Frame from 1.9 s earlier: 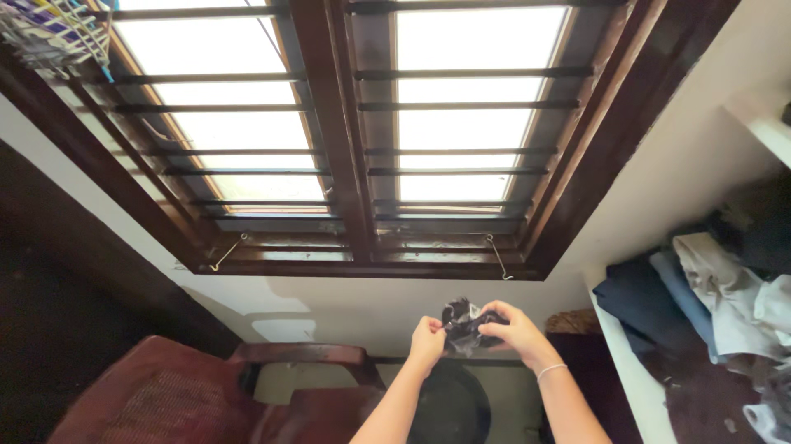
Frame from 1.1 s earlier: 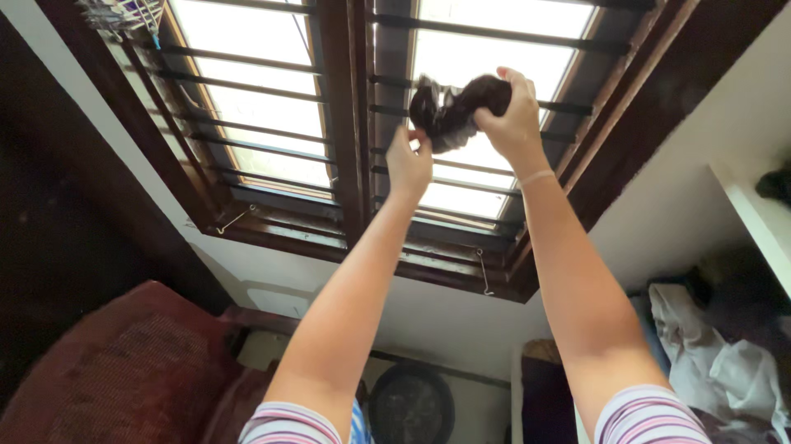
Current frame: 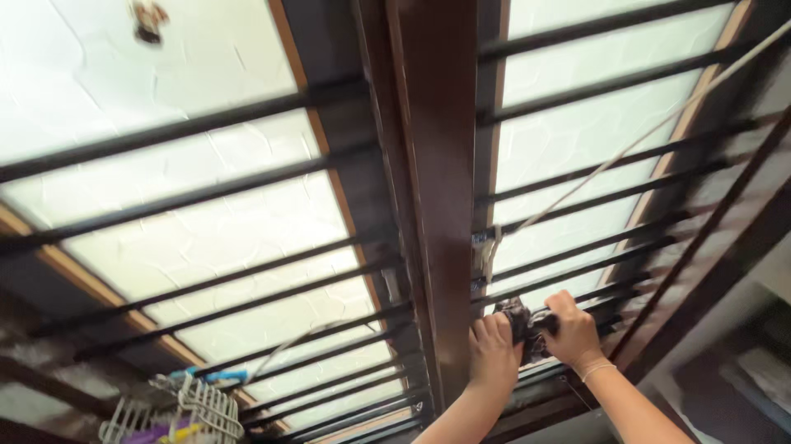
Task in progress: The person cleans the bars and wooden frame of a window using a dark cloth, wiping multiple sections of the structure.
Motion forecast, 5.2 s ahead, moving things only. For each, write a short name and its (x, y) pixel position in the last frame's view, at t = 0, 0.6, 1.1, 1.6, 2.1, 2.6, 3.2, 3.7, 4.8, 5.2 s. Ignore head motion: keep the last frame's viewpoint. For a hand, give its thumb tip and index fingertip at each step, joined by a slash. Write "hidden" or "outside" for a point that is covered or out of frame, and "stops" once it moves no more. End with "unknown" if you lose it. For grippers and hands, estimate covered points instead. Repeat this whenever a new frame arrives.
dark patterned cloth: (528, 331) (498, 330) (496, 328) (502, 340) (618, 384) (683, 317) outside (752, 36) (740, 44) outside
left hand: (521, 344)/(496, 313) (481, 331)/(476, 308) (479, 338)/(474, 307) (482, 333)/(480, 313) (588, 343)/(612, 323) (612, 259)/(634, 231) (572, 138)/(582, 126) (561, 99)/(589, 58) (536, 125)/(555, 61) (537, 134)/(537, 83)
right hand: (541, 328)/(547, 303) (516, 320)/(525, 300) (525, 320)/(526, 308) (529, 351)/(528, 324) (667, 349)/(696, 335) outside unknown

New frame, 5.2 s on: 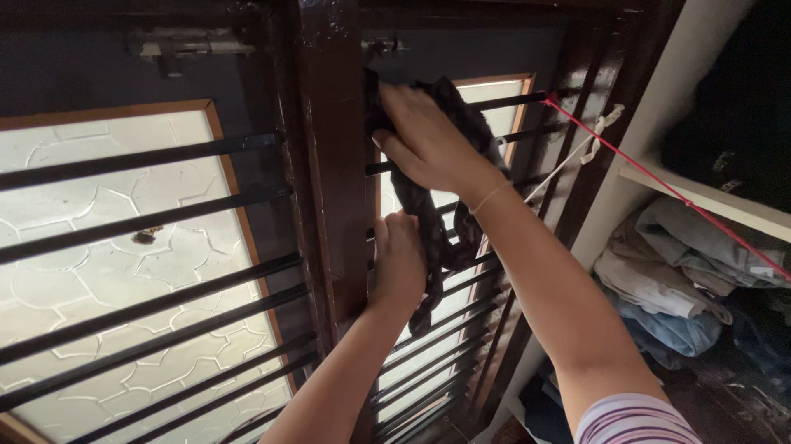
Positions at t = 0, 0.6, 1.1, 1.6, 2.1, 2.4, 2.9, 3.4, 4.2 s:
dark patterned cloth: (433, 197) (449, 192) (466, 159) (425, 204) (484, 202) (485, 205) (523, 192) (518, 194) (417, 260)
right hand: (379, 145)/(375, 86) (396, 161)/(394, 116) (375, 172)/(373, 103) (378, 148)/(367, 104) (478, 129)/(486, 96) (509, 144)/(505, 121) (524, 128)/(550, 83) (534, 115)/(549, 93) (382, 188)/(390, 141)

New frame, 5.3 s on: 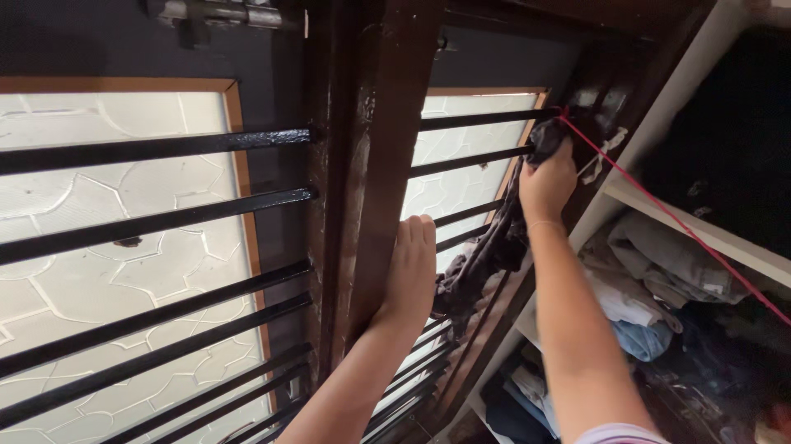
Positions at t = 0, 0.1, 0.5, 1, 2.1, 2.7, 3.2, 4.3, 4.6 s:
dark patterned cloth: (507, 228) (501, 238) (509, 235) (510, 230) (469, 242) (468, 241) (466, 247) (458, 246) (458, 252)
right hand: (530, 154)/(558, 133) (528, 163)/(553, 146) (533, 175)/(557, 155) (528, 155)/(531, 141) (473, 171)/(491, 154) (468, 156)/(494, 161) (461, 182)/(474, 164) (416, 199)/(408, 175) (444, 226)/(434, 200)

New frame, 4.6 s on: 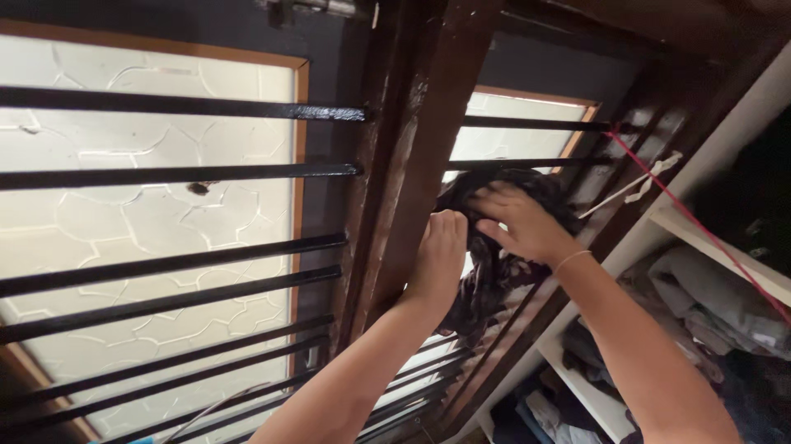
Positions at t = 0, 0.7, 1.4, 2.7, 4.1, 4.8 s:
dark patterned cloth: (491, 253) (479, 228) (525, 219) (518, 197) (509, 227) (498, 252)
left hand: (441, 246)/(441, 223) (440, 257)/(438, 225) (439, 239)/(438, 210) (442, 243)/(443, 208) (457, 259)/(466, 199) (490, 238)/(473, 200)
right hand: (480, 226)/(474, 201) (450, 182)/(459, 139) (569, 146)/(595, 147) (539, 138)/(565, 128) (436, 206)/(454, 171) (434, 242)/(425, 217)

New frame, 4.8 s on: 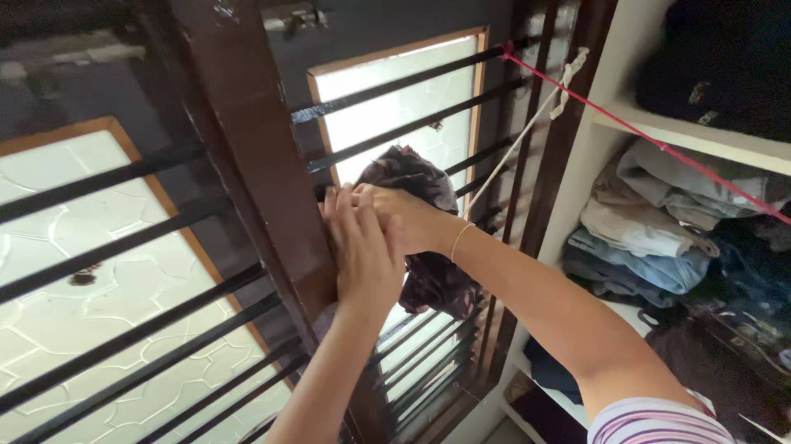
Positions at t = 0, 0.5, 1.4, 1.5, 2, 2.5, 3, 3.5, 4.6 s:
dark patterned cloth: (420, 222) (453, 213) (440, 207) (441, 207) (444, 199) (417, 207) (466, 184) (462, 191) (420, 236)
left hand: (398, 215)/(368, 184) (408, 240)/(371, 202) (385, 243)/(369, 197) (386, 244)/(370, 197) (380, 248)/(368, 211) (379, 249)/(375, 197) (383, 253)/(376, 194) (380, 258)/(366, 196) (371, 252)/(358, 194)
right hand: (353, 238)/(337, 216) (454, 133)/(451, 115) (417, 177)/(416, 148) (431, 163)/(432, 128) (443, 157)/(450, 142) (382, 205)/(382, 199) (469, 142)/(496, 117) (465, 139)/(493, 129) (428, 164)/(444, 164)

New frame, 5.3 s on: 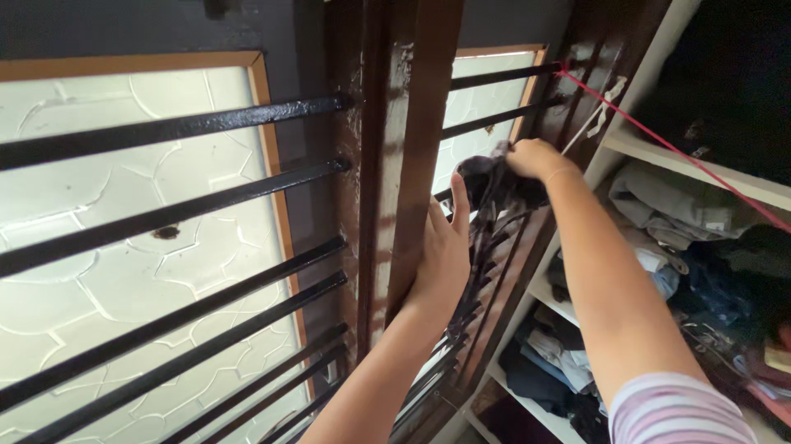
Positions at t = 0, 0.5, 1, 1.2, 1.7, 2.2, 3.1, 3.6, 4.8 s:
dark patterned cloth: (492, 197) (453, 207) (465, 219) (472, 208) (473, 204) (474, 235) (435, 212) (433, 227) (481, 195)
left hand: (444, 229)/(451, 176) (448, 233)/(455, 181) (446, 235)/(453, 179) (443, 236)/(451, 179) (444, 242)/(452, 179) (503, 227)/(471, 178) (501, 298)/(493, 262) (486, 303)/(480, 269) (480, 333)/(465, 289)
right hand: (501, 149)/(510, 152) (457, 180)/(442, 180) (465, 180)/(471, 172) (506, 150)/(512, 151) (499, 155)/(508, 161) (456, 203)/(448, 186) (434, 245)/(432, 243) (449, 236)/(441, 203) (499, 182)/(507, 147)

